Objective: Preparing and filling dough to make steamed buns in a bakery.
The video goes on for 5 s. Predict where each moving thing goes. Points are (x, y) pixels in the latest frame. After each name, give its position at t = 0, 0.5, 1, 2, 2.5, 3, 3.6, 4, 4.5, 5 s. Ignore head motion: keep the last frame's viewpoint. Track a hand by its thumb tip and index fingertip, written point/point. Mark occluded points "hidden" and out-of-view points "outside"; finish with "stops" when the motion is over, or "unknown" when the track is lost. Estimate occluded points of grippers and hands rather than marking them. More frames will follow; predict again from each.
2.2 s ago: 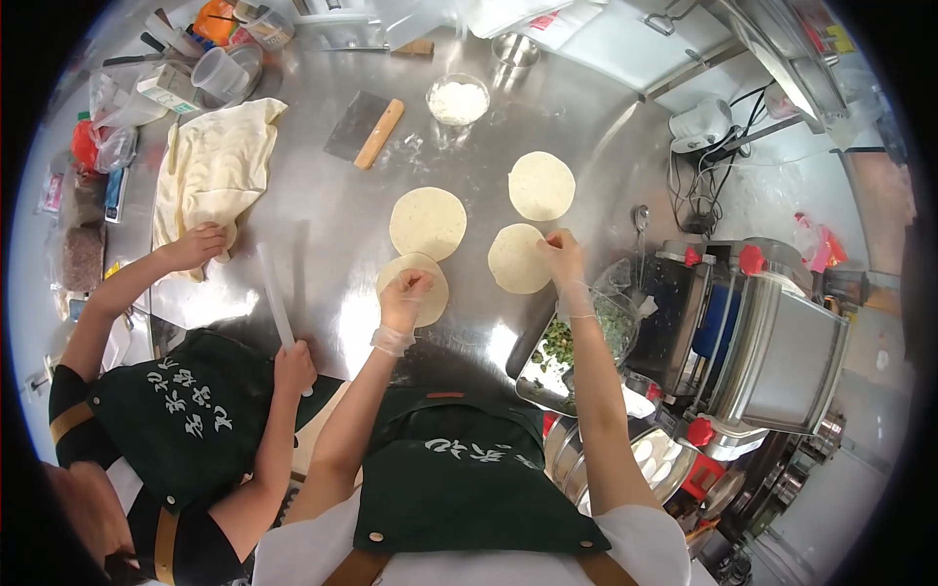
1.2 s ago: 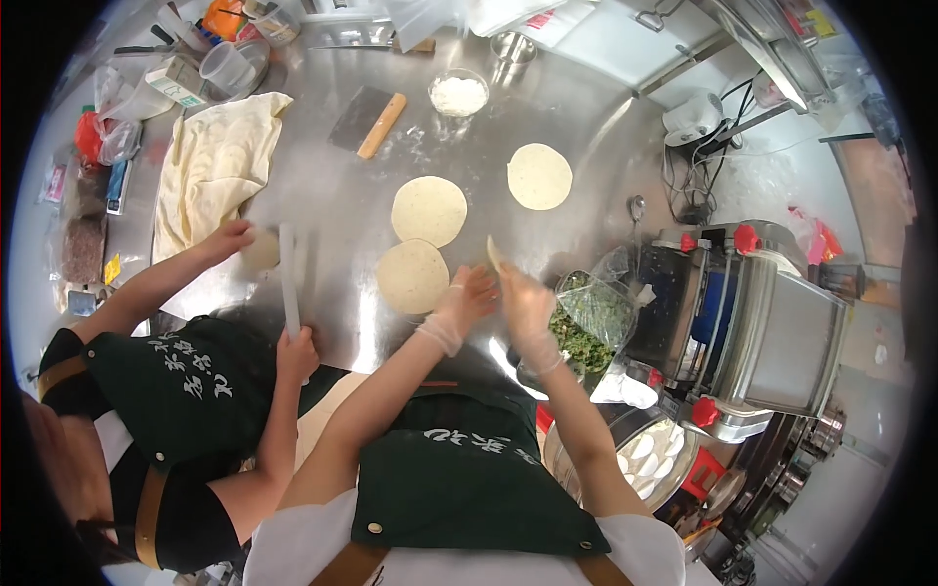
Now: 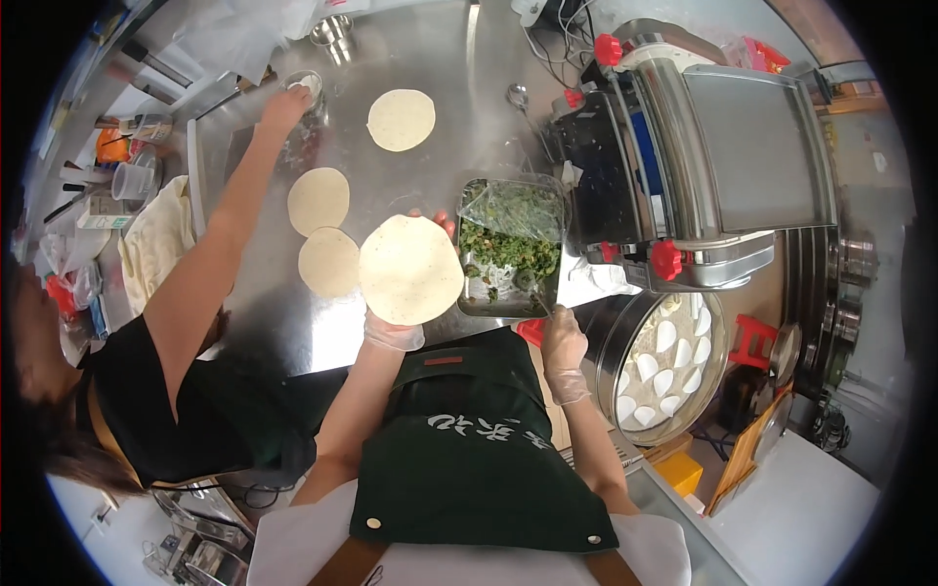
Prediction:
round dough wrapper for a bun: (410, 270) (432, 307) (432, 307) (407, 295) (491, 269) (480, 267) (490, 267) stops
metal filling spatula: (536, 297) (529, 279) (509, 277) (494, 305) (515, 281) (524, 284) (541, 280) (536, 277) (536, 278) (526, 271)
portion of chopped green filling: hidden hidden hidden (473, 293) (494, 265) (487, 262) (496, 261) stops
left hand: (382, 239)/(411, 210) (412, 283)/(440, 271) (416, 283)/(441, 271) (387, 273)/(410, 259) (478, 239)/(501, 232) (472, 237)/(495, 231) (478, 234)/(497, 226) (485, 237)/(503, 229) (502, 237)/(515, 238) (479, 229)/(496, 230)
right hand: (550, 319)/(554, 308) (535, 295)/(531, 271) (519, 291)/(511, 272) (512, 318)/(501, 309) (530, 320)/(523, 286) (529, 317)/(526, 285) (535, 316)/(540, 282) (536, 318)/(539, 283) (538, 313)/(541, 280) (532, 309)/(533, 278)

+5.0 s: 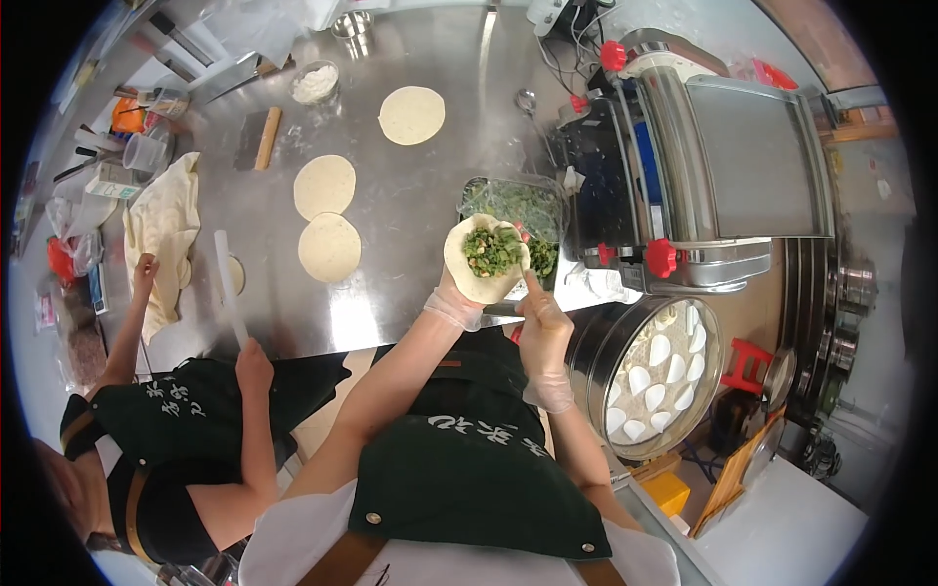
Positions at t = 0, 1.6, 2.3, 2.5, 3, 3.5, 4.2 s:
round dough wrapper for a bun: (487, 258) (411, 287) (445, 268) (480, 262) (475, 261) (472, 261) (480, 259)
metal filling spatula: (522, 268) (500, 305) (513, 281) (506, 276) (509, 283) (505, 268) (501, 271)
portion of chopped green filling: (491, 251) (412, 281) (447, 261) (482, 256) stops
left hand: (478, 223)/(494, 225) (396, 262)/(417, 254) (442, 245)/(454, 238) (480, 235)/(493, 223) (463, 226)/(488, 223) (463, 224)/(491, 221) (470, 223)/(498, 214)
right hand: (526, 306)/(528, 275) (508, 318)/(500, 299) (523, 313)/(517, 285) (522, 314)/(514, 281) (523, 322)/(512, 285) (532, 310)/(517, 272) (513, 314)/(507, 279)

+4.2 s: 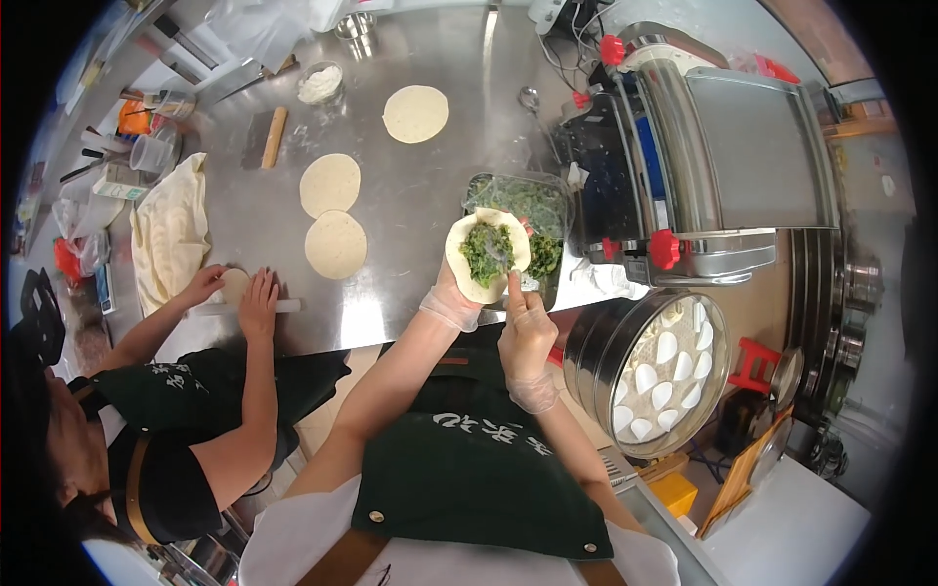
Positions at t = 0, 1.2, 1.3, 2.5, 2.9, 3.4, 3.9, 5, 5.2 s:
round dough wrapper for a bun: (487, 255) (476, 245) (473, 245) (482, 252) (479, 247) (478, 246) (472, 244) (468, 254) (469, 262)
metal filling spatula: (507, 267) (516, 276) (519, 271) (514, 266) (528, 256) (513, 269) (502, 275) (523, 293) hidden
left hand: (476, 219)/(504, 210) (463, 212)/(487, 206) (462, 212)/(487, 205) (479, 212)/(510, 217) (470, 207)/(504, 207) (464, 210)/(491, 208) (457, 210)/(486, 205) (447, 217)/(488, 201) (444, 221)/(496, 207)
right hand: (519, 310)/(513, 274) (536, 320)/(526, 290) (537, 321)/(530, 288) (542, 307)/(528, 271) (541, 309)/(527, 265) (524, 308)/(519, 277) (522, 317)/(518, 281) (502, 309)/(522, 288) (511, 304)/(515, 294)

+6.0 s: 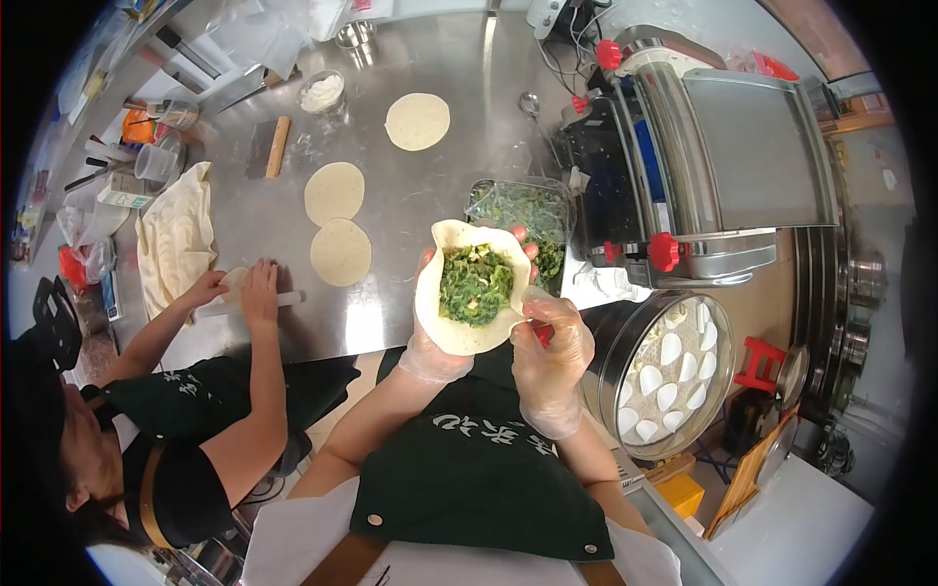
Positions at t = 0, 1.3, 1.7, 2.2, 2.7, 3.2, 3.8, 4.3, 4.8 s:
round dough wrapper for a bun: (472, 286) (487, 294) (491, 293) (493, 291) (499, 298) (503, 302) (507, 305) (505, 308) (495, 281)
portion of chopped green filling: (475, 284) (490, 291) (490, 291) (493, 288) (500, 291) (505, 294) (512, 295) (504, 287) (496, 280)
left hand: (424, 245)/(491, 221) (419, 239)/(510, 250) (511, 309)/(510, 263) (515, 314)/(518, 266) (523, 321)/(526, 273) (524, 316)/(527, 278) (522, 310)/(537, 277) (524, 311)/(542, 272) (509, 264)/(521, 239)

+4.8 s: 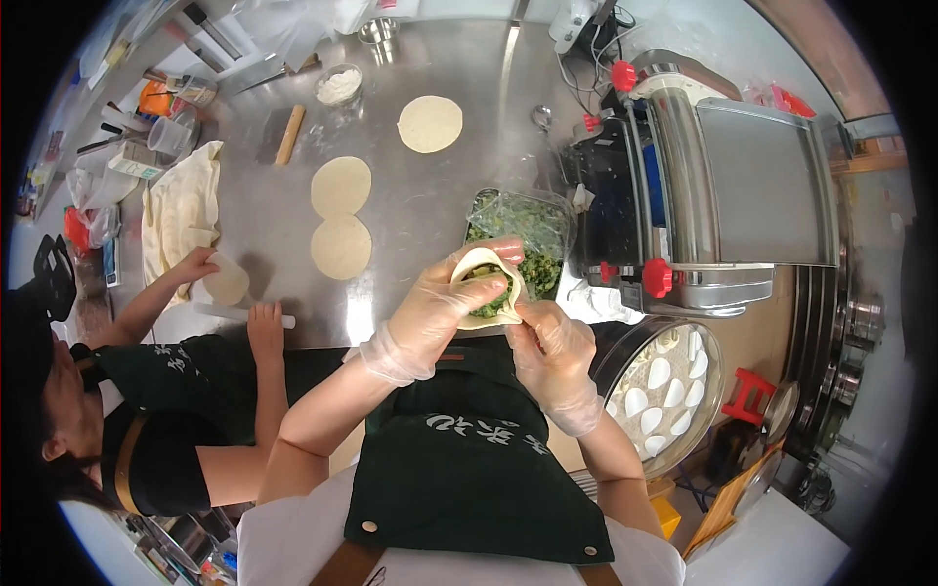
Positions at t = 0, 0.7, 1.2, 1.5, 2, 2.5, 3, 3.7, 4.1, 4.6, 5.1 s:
round dough wrapper for a bun: (487, 290) (496, 305) (505, 290) (499, 292) (507, 300) (511, 283) (512, 282) (516, 298) (536, 315) (564, 322) (562, 294)
left hand: (501, 275)/(517, 251) (508, 308)/(533, 279) (507, 306)/(529, 258) (505, 293)/(520, 254) (506, 301)/(533, 249) (517, 298)/(527, 250) (516, 307)/(533, 259) (476, 248)/(542, 269) (585, 249)/(575, 310) (564, 236)/(614, 295) (529, 262)/(587, 250)
right hand: (510, 321)/(520, 303) (509, 328)/(520, 305) (517, 315)/(526, 300) (512, 315)/(523, 291) (517, 312)/(526, 292) (516, 307)/(529, 282) (516, 310)/(526, 292) (539, 320)/(557, 306) (556, 352)/(551, 333) (584, 337)/(580, 320) (570, 318)/(590, 295)

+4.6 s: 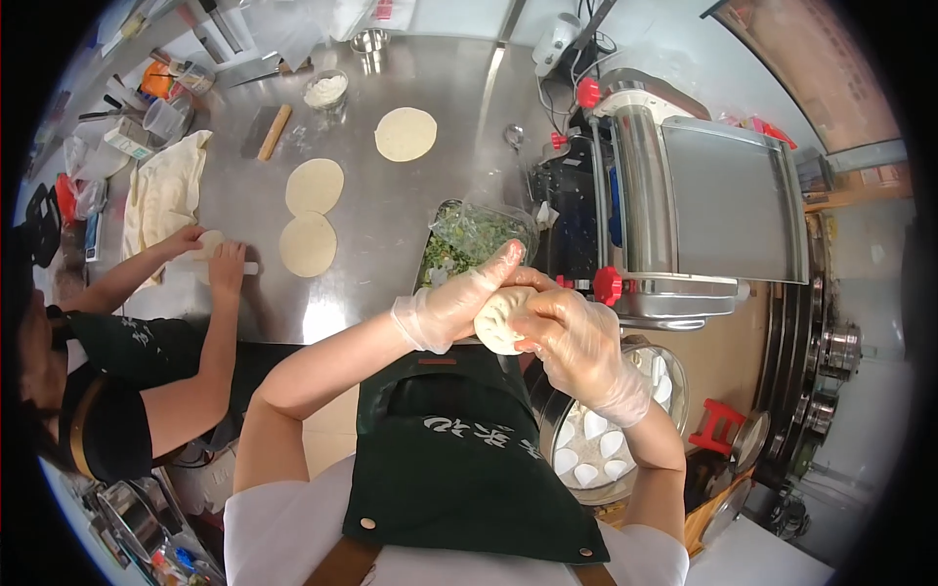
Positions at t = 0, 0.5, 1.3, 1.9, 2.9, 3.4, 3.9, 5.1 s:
round dough wrapper for a bun: (506, 319) (502, 289) (404, 382) (367, 314) stops
left hand: (508, 233)/(561, 299) (465, 249)/(534, 252) (388, 342)/(443, 358) (322, 318)/(342, 279) (332, 324)/(351, 286) (324, 327)/(342, 287) unknown
right hand: (526, 337)/(519, 316) (512, 317)/(530, 291) (422, 396)/(421, 390) (362, 340)/(395, 292) (377, 325)/(395, 290) (383, 325)/(392, 282) (380, 323)/(392, 283) (386, 321)/(399, 284)

